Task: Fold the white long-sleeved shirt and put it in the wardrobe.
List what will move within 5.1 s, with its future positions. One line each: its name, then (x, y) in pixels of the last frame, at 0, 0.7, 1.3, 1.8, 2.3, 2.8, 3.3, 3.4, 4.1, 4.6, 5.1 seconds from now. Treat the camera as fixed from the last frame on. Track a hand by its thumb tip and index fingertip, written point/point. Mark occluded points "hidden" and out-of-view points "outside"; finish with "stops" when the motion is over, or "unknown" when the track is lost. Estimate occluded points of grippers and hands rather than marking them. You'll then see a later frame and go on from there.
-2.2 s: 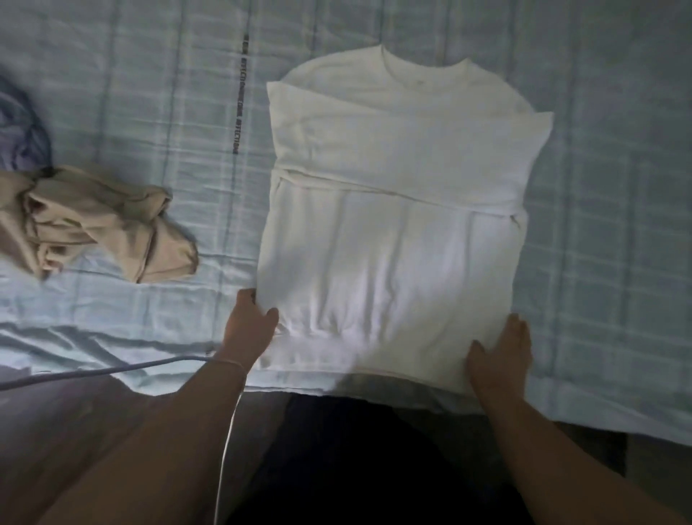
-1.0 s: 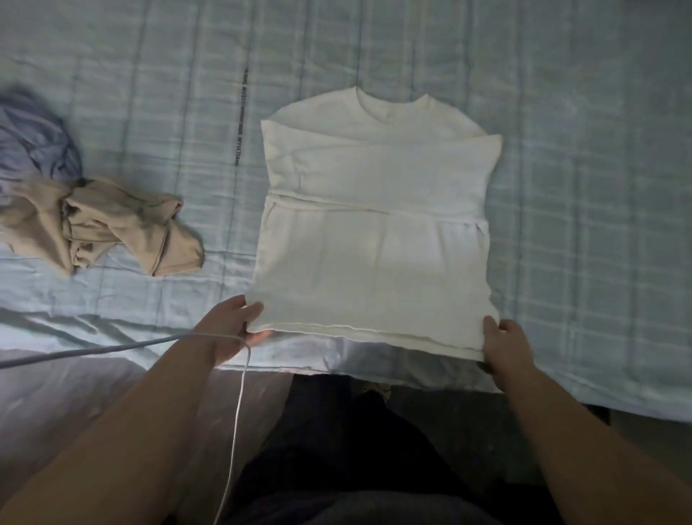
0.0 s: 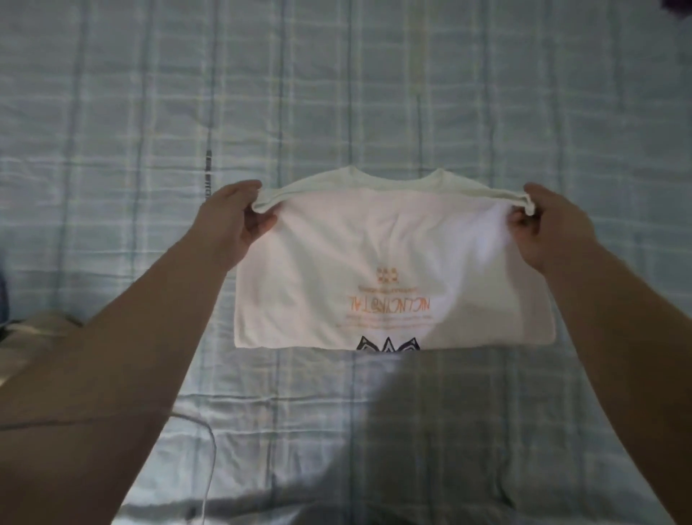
white long-sleeved shirt: (394, 265) (388, 251) (388, 257) (388, 257) (388, 257) (388, 257) (388, 257) (388, 257) (400, 256) (402, 255) (362, 254)
left hand: (258, 193)/(261, 187) (305, 202)/(299, 169) (300, 254)/(291, 225) (288, 295)/(282, 264) (327, 276)/(319, 240) (381, 249)/(366, 212) (413, 264)/(400, 227) (410, 267)/(398, 231) (559, 235)/(521, 224) (538, 215)/(522, 205) (349, 204)/(362, 175)
right hand: (526, 192)/(536, 187) (489, 193)/(496, 167) (482, 224)/(493, 195) (498, 295)/(508, 265) (483, 263)/(491, 226) (437, 239)/(447, 207) (442, 269)/(445, 237) (458, 268)/(458, 239) (538, 314)/(540, 309) (514, 318)/(517, 312) (358, 322)/(371, 302)

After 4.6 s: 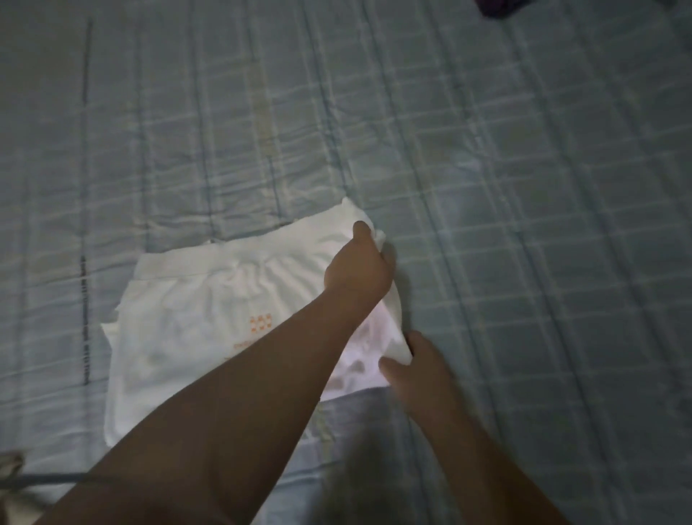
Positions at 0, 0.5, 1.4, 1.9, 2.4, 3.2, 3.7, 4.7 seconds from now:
white long-sleeved shirt: (257, 319) (201, 332) (147, 345) (157, 337) (169, 343) (169, 343) (169, 343) (188, 334)
left hand: (382, 245)/(368, 238) (166, 287)/(178, 254) (89, 294)/(100, 279) (92, 365)/(82, 340) (95, 405)/(98, 376) (167, 384)/(159, 342) (142, 325)/(139, 287) (136, 419)/(149, 365)
right hand: (381, 362)/(389, 353) (180, 414)/(184, 391) (66, 447)/(62, 425) (149, 413)/(147, 379) (227, 421)/(192, 375) (209, 369)/(217, 326) (184, 309)/(195, 268) (238, 411)/(213, 348)

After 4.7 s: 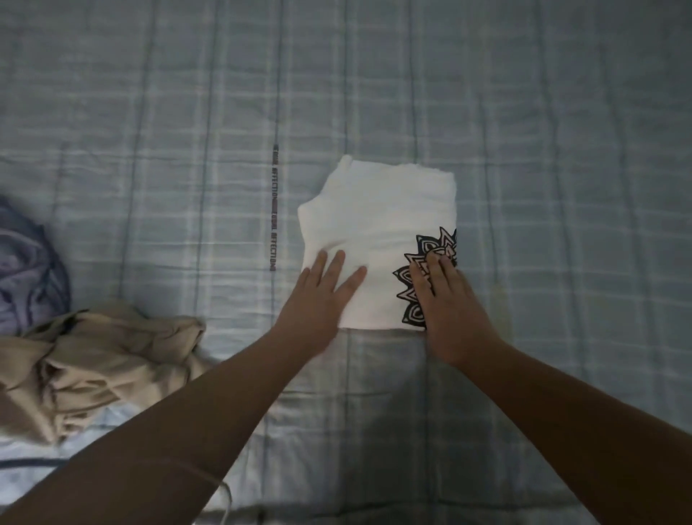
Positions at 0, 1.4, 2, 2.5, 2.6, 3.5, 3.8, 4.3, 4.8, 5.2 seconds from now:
white long-sleeved shirt: (378, 247) (397, 295) (401, 301) (400, 300) (400, 302) hidden hidden hidden hidden hidden
left hand: (327, 313)/(359, 264) (346, 280)/(319, 269) (342, 276)/(321, 283) (354, 289)/(337, 296) (352, 290)/(342, 294) unknown
right hand: (432, 326)/(420, 264) (465, 265)/(452, 280) (468, 279)/(468, 298) (467, 281)/(463, 288) (467, 283)/(462, 291) unknown

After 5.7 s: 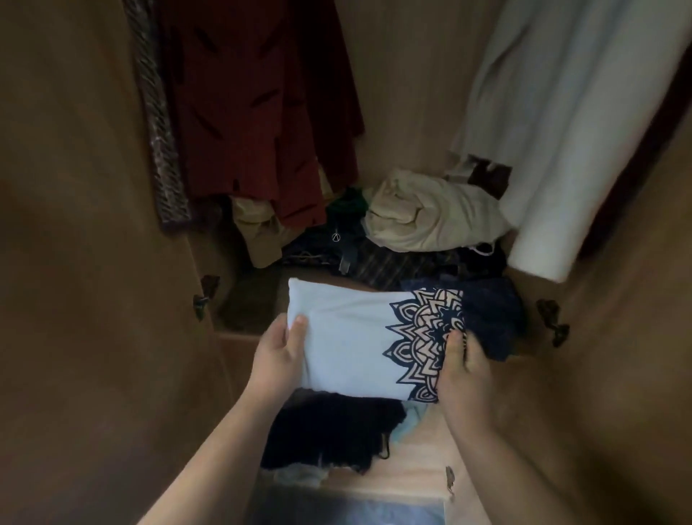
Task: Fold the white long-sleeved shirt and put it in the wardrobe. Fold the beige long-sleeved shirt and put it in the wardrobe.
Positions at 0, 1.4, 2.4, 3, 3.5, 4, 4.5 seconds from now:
white long-sleeved shirt: (374, 342) (360, 301) (360, 311) hidden hidden hidden hidden
left hand: (304, 312)/(311, 315) (357, 308)/(352, 292) (441, 460)/(454, 424) unknown
right hand: (459, 331)/(448, 323) (369, 305)/(375, 295) (491, 513)/(511, 485) unknown

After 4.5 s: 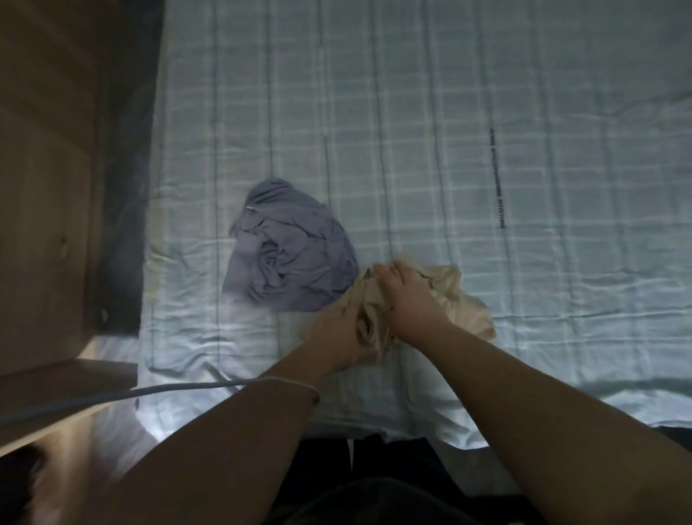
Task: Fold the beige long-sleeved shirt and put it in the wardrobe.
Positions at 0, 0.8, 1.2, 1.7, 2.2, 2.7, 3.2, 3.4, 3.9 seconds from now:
beige long-sleeved shirt: (416, 303) (405, 326) (389, 357) (395, 521) outside (512, 425) (454, 447) (438, 470) (440, 469)
left hand: (383, 340)/(366, 305) (365, 362)/(363, 365) (322, 386)/(340, 376) outside (407, 447)/(477, 483) (501, 393)/(515, 440) (423, 500)/outside outside outside
right hand: (379, 305)/(379, 271) (447, 344)/(448, 336) (452, 351)/(437, 341) (561, 515)/(528, 517) outside (604, 369)/(609, 373) (460, 416)/(411, 392) (424, 440)/(418, 441) (461, 421)/(448, 399)

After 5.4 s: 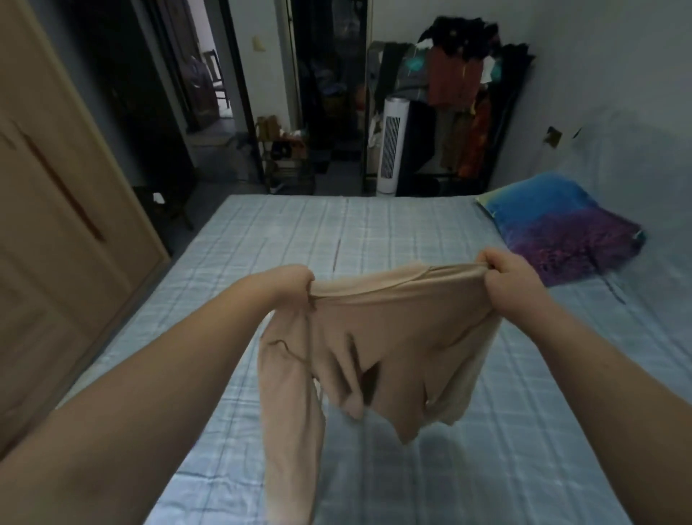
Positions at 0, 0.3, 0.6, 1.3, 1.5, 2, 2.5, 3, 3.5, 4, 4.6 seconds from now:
beige long-sleeved shirt: (384, 341) (410, 347) (396, 360) (394, 501) (405, 501) (406, 437) (387, 423) (390, 434) stops
left hand: (312, 309)/(307, 300) (334, 308)/(318, 317) (316, 318)/(299, 318) (220, 348)/(232, 362) (234, 357)/(243, 364) (340, 321)/(338, 326) (344, 328)/(340, 333) (357, 346)/(356, 333) (375, 363)/(370, 347) (368, 440)/(366, 419) outside/(320, 504)
right hand: (491, 275)/(485, 279) (493, 285)/(496, 294) (521, 269)/(519, 273) (678, 423)/(671, 437) (653, 408)/(649, 417) (487, 328)/(490, 338) (432, 335)/(435, 339) (418, 343)/(419, 333) (401, 361)/(403, 345) (408, 433)/(409, 413) outside/(468, 518)

